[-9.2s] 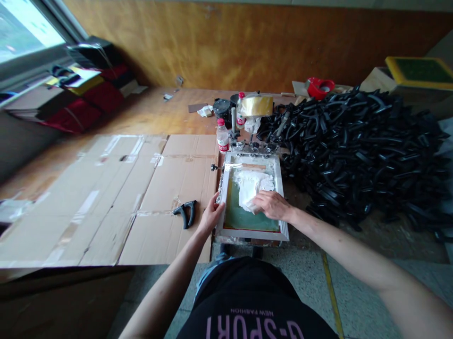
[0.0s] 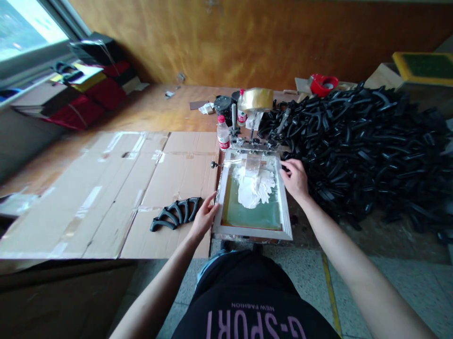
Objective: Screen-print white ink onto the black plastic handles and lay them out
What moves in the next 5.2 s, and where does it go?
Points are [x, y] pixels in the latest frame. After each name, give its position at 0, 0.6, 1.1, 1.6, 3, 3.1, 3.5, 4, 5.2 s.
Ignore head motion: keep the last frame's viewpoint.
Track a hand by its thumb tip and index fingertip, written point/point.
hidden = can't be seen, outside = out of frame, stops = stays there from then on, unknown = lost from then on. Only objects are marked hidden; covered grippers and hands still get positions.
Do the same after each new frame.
hinged screen-printing frame: [253, 194] [251, 194] [255, 193] [241, 142] stops
small ink squeegee: [253, 166] [250, 192] [253, 167] hidden hidden hidden hidden hidden hidden
black plastic handle: [195, 207] [195, 207] [195, 207] [195, 207] [186, 201] [185, 201] [186, 201] [188, 206] [188, 206]
black plastic handle: [186, 210] [186, 210] [186, 210] [186, 210] [186, 210] [186, 210] [186, 204] [182, 207] [171, 146]
black plastic handle: [179, 213] [179, 213] [179, 213] [179, 213] [179, 213] [179, 204] [179, 204] [177, 206] [164, 143]
black plastic handle: [171, 217] [171, 217] [171, 217] [171, 217] [156, 200] [154, 197] [154, 199] [156, 202] [155, 140]
black plastic handle: [162, 223] [162, 223] [162, 223] [162, 223] [149, 201] [146, 199] [145, 201] [147, 204] [147, 140]
black plastic handle: hidden hidden hidden [251, 192] [136, 207] [135, 207] [135, 209] [137, 213] [139, 144]
left hand: [220, 202]/[217, 194] [221, 205]/[218, 198] [210, 189]/[218, 187] [212, 159]/[224, 159] [158, 209]/[155, 207] [169, 209]/[167, 203] [172, 213]/[169, 209] [178, 215]/[171, 210] [169, 152]/[165, 149]
right hand: [280, 172]/[278, 164] [257, 197]/[254, 199] [259, 159]/[259, 143] [258, 194]/[262, 195] [174, 216]/[178, 212] [175, 216]/[179, 212] [176, 214]/[180, 209] [174, 201]/[171, 202] [185, 180]/[178, 175]

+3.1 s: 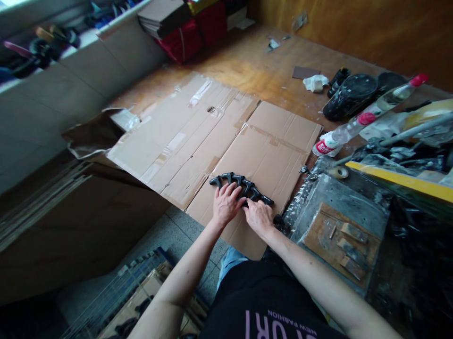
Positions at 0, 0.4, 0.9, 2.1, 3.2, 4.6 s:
black plastic handle: [251, 193] [252, 194] [248, 197] [260, 122] [264, 110] [264, 110]
black plastic handle: [245, 190] [244, 190] [242, 191] [256, 117] [258, 107] [258, 107]
black plastic handle: [239, 183] [235, 183] [234, 184] [250, 110] [253, 104] [253, 104]
black plastic handle: [229, 179] [226, 179] [225, 181] [243, 107] [246, 102] [246, 102]
black plastic handle: [217, 183] [215, 183] [214, 186] [234, 111] [239, 104] [239, 104]
strip of clear packing tape: hidden hidden hidden hidden [245, 180] [244, 197]
left hand: [243, 198]/[239, 188] [242, 202]/[237, 193] [244, 206]/[238, 194] [256, 127]/[251, 121] [241, 175]/[239, 163] [242, 175]/[240, 163]
right hand: [245, 207]/[247, 203] [246, 206]/[248, 200] [251, 193]/[244, 189] [262, 170]/[258, 160] [244, 180]/[244, 182] [250, 205]/[249, 210]

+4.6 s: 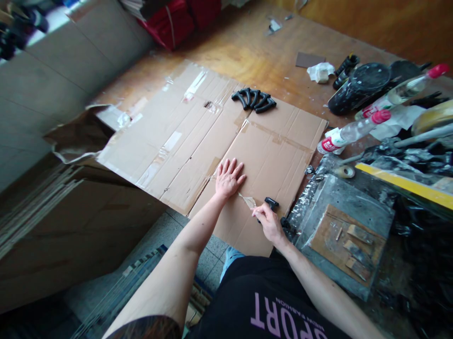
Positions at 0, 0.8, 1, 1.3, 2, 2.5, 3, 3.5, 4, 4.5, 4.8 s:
strip of clear packing tape: [248, 202] [260, 241] [262, 238] [266, 224] [248, 226] [236, 226] [178, 182] hidden hidden hidden hidden
left hand: [245, 177]/[242, 164] [248, 173]/[242, 162] [245, 172]/[241, 163] [259, 214]/[257, 209] [251, 229]/[248, 232] [243, 224]/[238, 215] [176, 181]/[175, 181] [137, 155]/[134, 154] [236, 181]/[233, 177] [299, 214]/[291, 205] [314, 223]/[307, 215]
right hand: [255, 210]/[255, 215] [258, 244]/[259, 253] [267, 230]/[262, 234] [283, 216]/[279, 220] [252, 230]/[248, 223] [248, 225]/[249, 231] [240, 218]/[234, 210] [257, 224]/[251, 221] [321, 243]/[313, 237] outside outside/[452, 272]

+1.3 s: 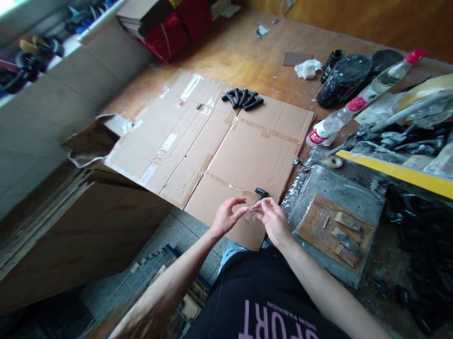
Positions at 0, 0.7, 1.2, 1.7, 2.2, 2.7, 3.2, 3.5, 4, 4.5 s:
hinged screen-printing frame: [402, 167] [402, 167] [402, 167] [402, 167] [402, 167] [402, 167] [402, 167] [402, 167] outside [339, 229]
small ink squeegee: hidden hidden hidden hidden hidden outside outside outside outside [388, 208]
black plastic handle: hidden hidden hidden hidden hidden hidden hidden outside [416, 279] hidden
strip of clear packing tape: [251, 212] [234, 214] [224, 215] [171, 177] hidden hidden hidden hidden hidden hidden
left hand: [245, 204]/[245, 199] [236, 217]/[234, 221] [229, 213]/[226, 205] [170, 176]/[169, 176] [137, 156]/[135, 155] [226, 176]/[225, 172] [281, 201]/[275, 194] [293, 208]/[288, 201] [428, 178]/[412, 186] [315, 226]/[305, 203]
right hand: [263, 201]/[262, 207] [236, 217]/[233, 212] [236, 214]/[236, 220] [228, 208]/[224, 202] [245, 214]/[241, 212] [305, 229]/[298, 224] outside outside/[444, 256] [356, 244]/[345, 232] [386, 216]/[403, 201]

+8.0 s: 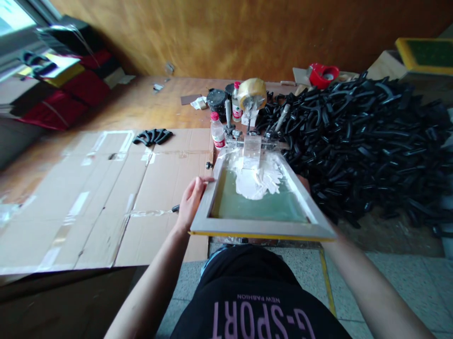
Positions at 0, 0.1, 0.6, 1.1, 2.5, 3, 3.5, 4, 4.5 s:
hinged screen-printing frame: [258, 192] [255, 196] [250, 197] [251, 197] [258, 142] [258, 179] [250, 196] [250, 196] [266, 165]
small ink squeegee: [251, 153] [251, 153] [252, 206] [251, 184] [252, 125] [252, 125] [249, 183] [253, 210] [253, 123]
black plastic handle: hidden hidden hidden hidden [307, 169] hidden hidden hidden [255, 199]
left hand: [203, 180]/[214, 181] [211, 191]/[216, 188] [220, 201]/[217, 192] [220, 199]/[215, 191] [182, 204]/[178, 218] [196, 165]/[217, 169] [221, 203]/[217, 193] [221, 203]/[218, 195] [189, 154]/[209, 157]
right hand: [281, 178]/[276, 178] [283, 170]/[280, 166] [257, 201]/[254, 205] [250, 191]/[245, 184] [301, 173]/[300, 164] unknown

